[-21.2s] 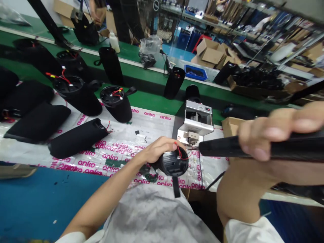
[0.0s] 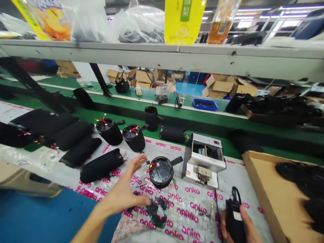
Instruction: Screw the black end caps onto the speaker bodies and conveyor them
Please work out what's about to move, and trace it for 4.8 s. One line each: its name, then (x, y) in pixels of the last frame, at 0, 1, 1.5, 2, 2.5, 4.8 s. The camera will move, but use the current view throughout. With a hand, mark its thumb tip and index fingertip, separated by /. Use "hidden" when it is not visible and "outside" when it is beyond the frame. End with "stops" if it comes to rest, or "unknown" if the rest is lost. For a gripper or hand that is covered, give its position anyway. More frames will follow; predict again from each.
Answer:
black electric screwdriver: (235, 221) (201, 208) (205, 220) (209, 229) (209, 228) hidden
black cylindrical speaker body with strap: (161, 172) (173, 204) (174, 203) (177, 203) (178, 205) (179, 205)
left hand: (150, 201)/(142, 154) (159, 197)/(168, 180) (164, 193)/(169, 185) (167, 191)/(171, 186) (178, 180)/(181, 185) (182, 182)/(187, 197)
right hand: (237, 202)/(221, 222) (183, 192)/(186, 190) (189, 202)/(192, 200) (192, 211)/(195, 198) (193, 209)/(193, 197) unknown

